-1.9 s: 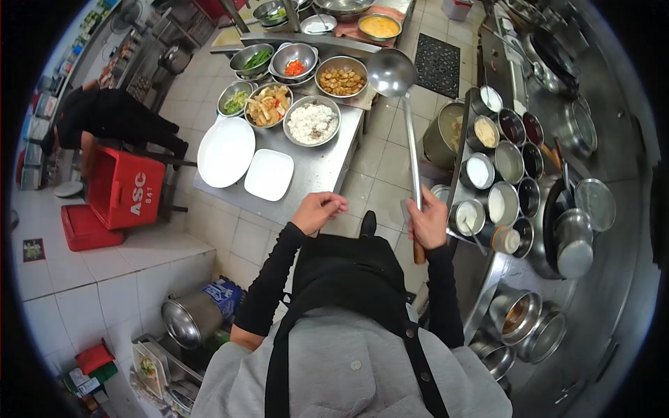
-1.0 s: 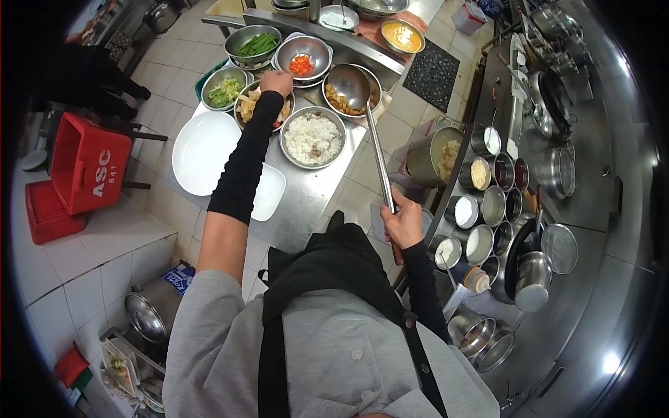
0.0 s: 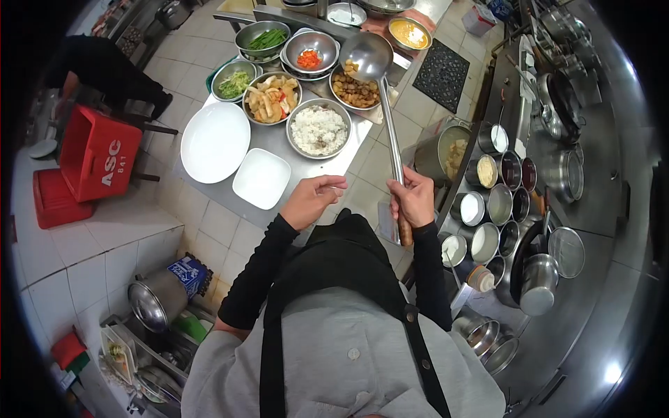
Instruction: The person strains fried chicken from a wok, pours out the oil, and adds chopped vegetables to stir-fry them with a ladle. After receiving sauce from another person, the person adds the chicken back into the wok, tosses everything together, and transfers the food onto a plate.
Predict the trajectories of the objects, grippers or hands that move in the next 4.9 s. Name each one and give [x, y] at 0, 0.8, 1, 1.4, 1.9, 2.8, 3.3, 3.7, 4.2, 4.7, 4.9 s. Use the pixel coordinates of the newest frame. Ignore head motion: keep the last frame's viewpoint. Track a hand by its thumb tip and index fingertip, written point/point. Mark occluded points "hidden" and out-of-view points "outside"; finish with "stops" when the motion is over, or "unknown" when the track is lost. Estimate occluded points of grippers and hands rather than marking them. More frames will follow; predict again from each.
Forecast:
long steel ladle: [389, 117] [446, 197] [457, 262] [435, 390] outside outside outside outside outside stops
left hand: [339, 192]/[344, 181] [375, 256]/[378, 253] [390, 290]/[394, 286] [363, 371]/[366, 367] [366, 406]/[367, 401] outside outside outside outside stops
right hand: [390, 183]/[389, 180] [413, 268]/[420, 267] [408, 313]/[414, 314] [384, 395]/[388, 397] outside outside outside outside outside stops

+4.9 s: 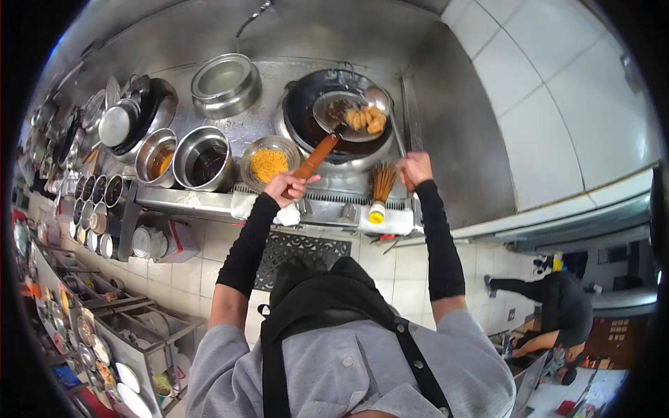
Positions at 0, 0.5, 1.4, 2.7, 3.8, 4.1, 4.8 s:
long steel ladle: [396, 131] [417, 118] [392, 114] [446, 150] [383, 73] [377, 78] [312, 81]
mesh strainer with wooden handle: [338, 130] [331, 118] [198, 176] stops
fried chicken pieces: [365, 119] [334, 89] [195, 147] stops
white cloth: [289, 213] [289, 213] [289, 213] [301, 182] [329, 170] [318, 178] [246, 224]
black wok: [337, 115] [337, 115] [337, 115] [337, 115] [336, 123] [332, 126] [295, 154]
left hand: [300, 182]/[312, 170] [284, 192]/[295, 179] [211, 270]/[206, 259] [301, 172]/[309, 172] [331, 159]/[331, 162] [316, 166]/[317, 170] [239, 208]/[245, 210]
right hand: [403, 164]/[403, 167] [413, 183]/[416, 174] [402, 176]/[403, 167] [423, 206]/[428, 206] [405, 95]/[408, 97] [403, 92]/[407, 93] [360, 100]/[358, 98]

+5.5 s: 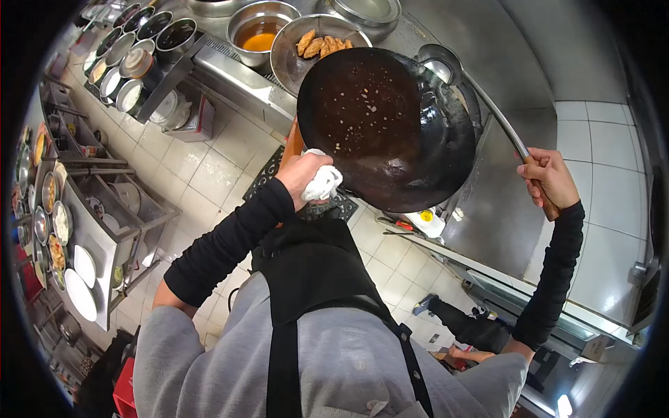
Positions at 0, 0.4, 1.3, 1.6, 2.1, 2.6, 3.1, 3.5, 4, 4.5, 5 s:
long steel ladle: [494, 111] [489, 106] [489, 105] [489, 101] [489, 92] [491, 85] [492, 72] [490, 48] outside outside [524, 46]
white cloth: [322, 180] [317, 177] [313, 174] [313, 170] [314, 164] [316, 159] [317, 153] [319, 140] [313, 132] [331, 137] [423, 140]
black wok: [387, 129] [385, 130] [384, 130] [385, 129] [389, 127] [394, 124] [400, 120] [406, 108] [411, 69] [392, 43] [431, 80]
left hand: [329, 161]/[331, 166] [324, 159]/[324, 165] [320, 155]/[322, 164] [321, 152]/[322, 161] [321, 143]/[325, 158] [322, 136]/[330, 153] [322, 126]/[331, 145] [319, 110]/[335, 132] [320, 112]/[343, 136] [338, 114]/[363, 127] [430, 123]/[436, 134]
right hand: [523, 169]/[517, 162] [522, 166]/[517, 158] [523, 161]/[515, 152] [523, 155]/[518, 150] [528, 144]/[523, 139] [534, 136]/[525, 128] [541, 117]/[534, 114] [545, 83]/[541, 82] outside outside [562, 74]/[552, 64]

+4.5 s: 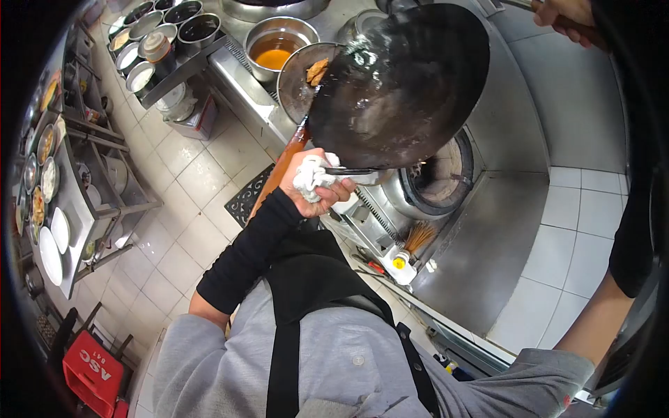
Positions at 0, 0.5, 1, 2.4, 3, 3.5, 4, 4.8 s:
long steel ladle: [523, 4] [531, 110] [531, 219] [484, 211] [240, 166] [100, 276] [92, 180] [50, 153]
white cloth: [314, 176] [414, 195] [426, 212] [350, 211] stops
black wok: [399, 88] [442, 136] [439, 180] [436, 159] stops
left hand: [325, 154]/[347, 172] [417, 176]/[422, 188] [430, 199]/[427, 206] [318, 240]/[299, 234] [236, 313]/[240, 315] [212, 309]/[211, 305] [183, 255]/[186, 260] [75, 241]/[81, 238]
right hand: [546, 25]/[556, 30] [564, 143]/[555, 132] [508, 250]/[511, 248] [470, 227]/[468, 238] [283, 190]/[265, 207] [143, 286]/[142, 288] [132, 226]/[137, 219] [62, 180]/[62, 181]

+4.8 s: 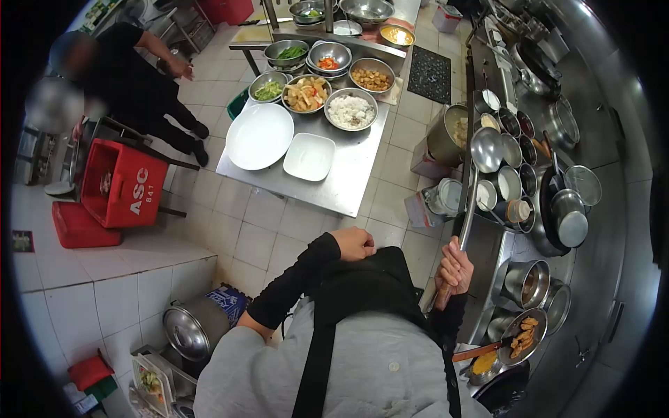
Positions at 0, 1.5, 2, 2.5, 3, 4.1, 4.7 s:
long steel ladle: [470, 204] [481, 100] [539, 214] [539, 354] [497, 417] outside outside
steel bowl of chopped red peppers: [329, 57] [335, 38] [463, 114] [525, 257] [515, 371] [493, 405] [491, 408]
left hand: [374, 252]/[370, 248] [314, 44]/[310, 46] [445, 106]/[438, 108] [524, 252]/[520, 249] [523, 372]/[522, 371] [496, 409]/[494, 409] [490, 413]/[489, 413]
right hand: [456, 244]/[457, 248] [477, 128]/[483, 132] [519, 241]/[519, 248] [514, 366]/[508, 369] outside outside outside

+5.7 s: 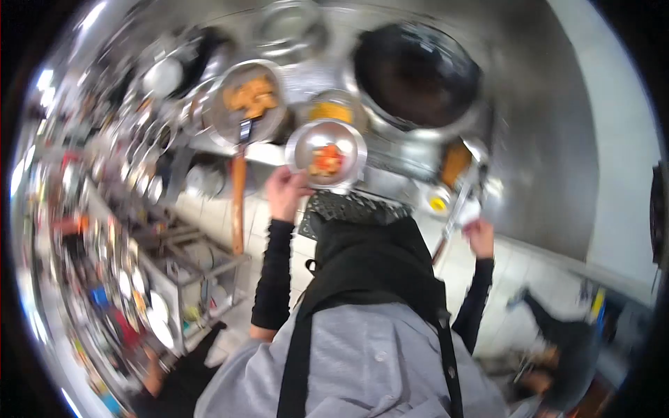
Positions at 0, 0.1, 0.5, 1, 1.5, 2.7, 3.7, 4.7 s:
long steel ladle: [461, 199] [461, 199] [461, 199] [461, 199] [461, 199] hidden [505, 187] [518, 166]
steel bowl of chopped red peppers: [326, 155] [328, 156] [324, 163] [301, 174] [306, 168] [307, 179] [343, 112] [351, 116]
left hand: [303, 171]/[300, 175] [306, 172]/[305, 174] [305, 178]/[305, 184] [287, 190]/[289, 192] [290, 186]/[291, 190] [293, 195]/[294, 194] [325, 131]/[317, 141] [329, 126]/[320, 137]
right hand: [471, 225]/[466, 228] [460, 234]/[460, 231] [481, 179]/[481, 173] [447, 224]/[455, 225] [427, 209]/[432, 212] [420, 203]/[424, 207] [453, 237]/[453, 247] [467, 215]/[469, 224]

